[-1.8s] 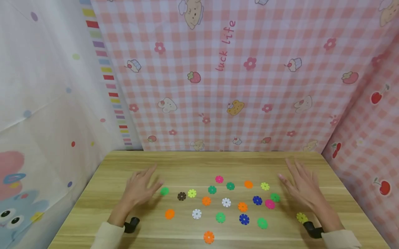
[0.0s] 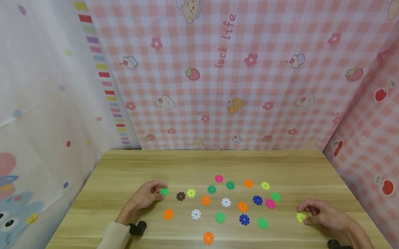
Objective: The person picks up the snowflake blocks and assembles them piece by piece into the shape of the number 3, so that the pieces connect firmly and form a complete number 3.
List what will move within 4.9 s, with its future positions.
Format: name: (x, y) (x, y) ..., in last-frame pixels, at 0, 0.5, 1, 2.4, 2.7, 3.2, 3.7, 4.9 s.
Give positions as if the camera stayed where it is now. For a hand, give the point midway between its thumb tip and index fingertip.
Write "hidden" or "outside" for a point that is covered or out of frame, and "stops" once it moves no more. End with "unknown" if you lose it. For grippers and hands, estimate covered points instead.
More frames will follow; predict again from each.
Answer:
light green snowflake block: (164, 192) (164, 192) (164, 192) (192, 182) (200, 182) (208, 185) stops
yellow snowflake block: (301, 217) (302, 216) (297, 207) (237, 182) (228, 181) (220, 185) (218, 185) (216, 188)
left hand: (167, 188) (166, 189) (166, 189) (193, 179) (200, 179) (208, 182) stops
right hand: (295, 211) (296, 211) (292, 202) (238, 179) (229, 178) (222, 182) (220, 183) (217, 186)

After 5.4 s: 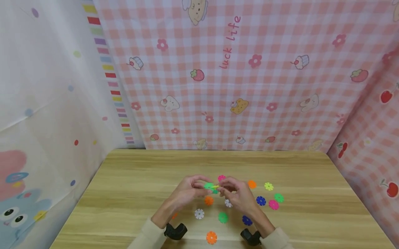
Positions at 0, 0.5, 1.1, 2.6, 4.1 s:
light green snowflake block: (209, 186) (191, 183) (189, 185) (192, 187) (207, 198)
yellow snowflake block: (216, 187) (198, 182) (194, 183) (197, 183) (214, 189)
orange snowflake block: (212, 238) (212, 238) (212, 238) (214, 228) (219, 183)
left hand: (210, 184) (194, 181) (191, 185) (197, 183) (212, 186)
right hand: (216, 185) (212, 200) (208, 229) (212, 222) (218, 179)

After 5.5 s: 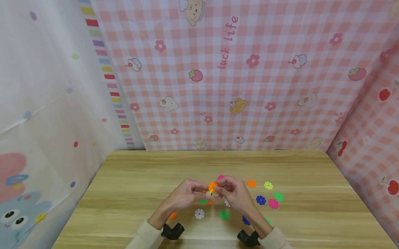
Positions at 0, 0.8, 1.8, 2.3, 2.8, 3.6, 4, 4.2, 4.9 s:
light green snowflake block: (204, 201) (181, 194) (168, 192) (168, 192) (168, 193) (185, 195) (192, 196) (194, 197) (195, 199)
yellow snowflake block: (209, 192) (184, 187) (172, 186) (172, 186) (173, 187) (190, 187) (197, 189) (198, 189) hidden
orange snowflake block: (213, 187) (187, 179) (173, 179) (173, 179) (173, 180) (192, 179) (199, 181) (201, 182) (203, 185)
orange snowflake block: (173, 215) (173, 215) (173, 215) (172, 215) (175, 215) (203, 185) (210, 181) stops
left hand: (211, 190) (186, 177) (172, 177) (172, 178) (173, 178) (191, 177) (198, 179) (200, 179) (201, 182)
right hand: (213, 184) (199, 186) (171, 210) (172, 212) (177, 210) (204, 180) (210, 176) (212, 177) (211, 182)

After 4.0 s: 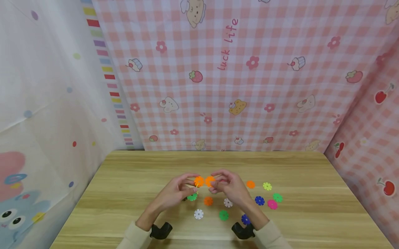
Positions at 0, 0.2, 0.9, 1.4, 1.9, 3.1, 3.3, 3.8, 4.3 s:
light green snowflake block: (192, 196) (193, 198) (195, 200) (195, 201) (194, 202) (174, 195) (170, 195) (166, 195) (165, 195)
orange snowflake block: (199, 181) (200, 182) (203, 185) (204, 186) (204, 188) (180, 181) (176, 182) (172, 182) (172, 183)
orange snowflake block: (210, 181) (212, 181) (211, 184) (212, 185) (211, 187) (187, 180) (183, 180) (178, 182) (178, 183)
left hand: (198, 179) (199, 180) (201, 182) (202, 184) (202, 186) (180, 179) (177, 179) (173, 178) (173, 179)
right hand: (210, 177) (211, 177) (211, 182) (213, 184) (212, 187) (196, 187) (193, 189) (185, 192) (182, 192)

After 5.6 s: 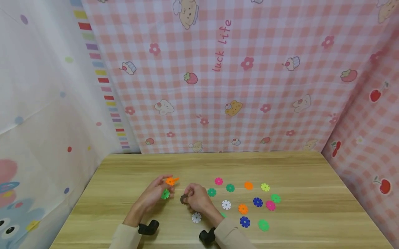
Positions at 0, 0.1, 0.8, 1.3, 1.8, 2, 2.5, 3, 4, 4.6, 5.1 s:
light green snowflake block: (165, 194) (165, 193) (172, 195) (177, 197) (179, 197) (179, 197) (180, 197) hidden hidden (178, 200) (173, 203)
orange snowflake block: (170, 181) (170, 180) (179, 181) (184, 183) (187, 184) (188, 184) (188, 184) (190, 183) (187, 183) (181, 184) (175, 187)
orange snowflake block: (176, 180) (176, 178) (185, 180) (191, 182) (194, 183) (195, 183) (195, 183) (195, 183) (194, 183) (188, 182) (181, 183)
brown snowflake block: (184, 199) (184, 199) (194, 184) (200, 182) (202, 181) (202, 180) (203, 181) (202, 181) (201, 181) (195, 180) (188, 181)
left hand: (171, 177) (171, 176) (182, 176) (187, 178) (190, 179) (190, 178) (191, 178) (192, 177) (194, 178) (191, 178) (185, 179)
right hand: (184, 195) (184, 195) (195, 180) (201, 177) (202, 176) (203, 176) (203, 177) (203, 177) (202, 179) (202, 181) (199, 194)

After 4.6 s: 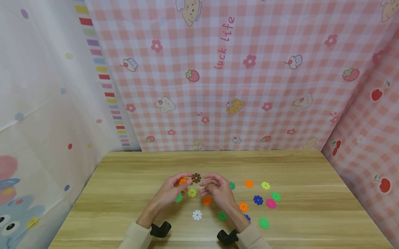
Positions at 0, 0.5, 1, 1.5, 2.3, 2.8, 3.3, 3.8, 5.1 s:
light green snowflake block: (179, 198) (174, 200) (170, 203) (169, 205) (171, 206) (172, 206) (173, 206) (173, 206) (179, 208)
orange snowflake block: (182, 182) (176, 185) (175, 194) (174, 194) (176, 194) (177, 194) (178, 194) (179, 196) (186, 197)
orange snowflake block: (189, 180) (182, 181) (173, 185) (173, 187) (174, 187) (175, 187) (175, 188) hidden hidden
brown snowflake block: (196, 178) (189, 179) (184, 181) (183, 183) (186, 183) (186, 183) (187, 183) (191, 184) (197, 185)
white snowflake block: (197, 215) (197, 215) (197, 215) (197, 215) (197, 215) (198, 216) (197, 215) (203, 189) (206, 187)
left hand: (192, 176) (185, 177) stops
right hand: (203, 179) (200, 192) (197, 207) (196, 210) (197, 212) (197, 213) (197, 210) (204, 184) (204, 186)

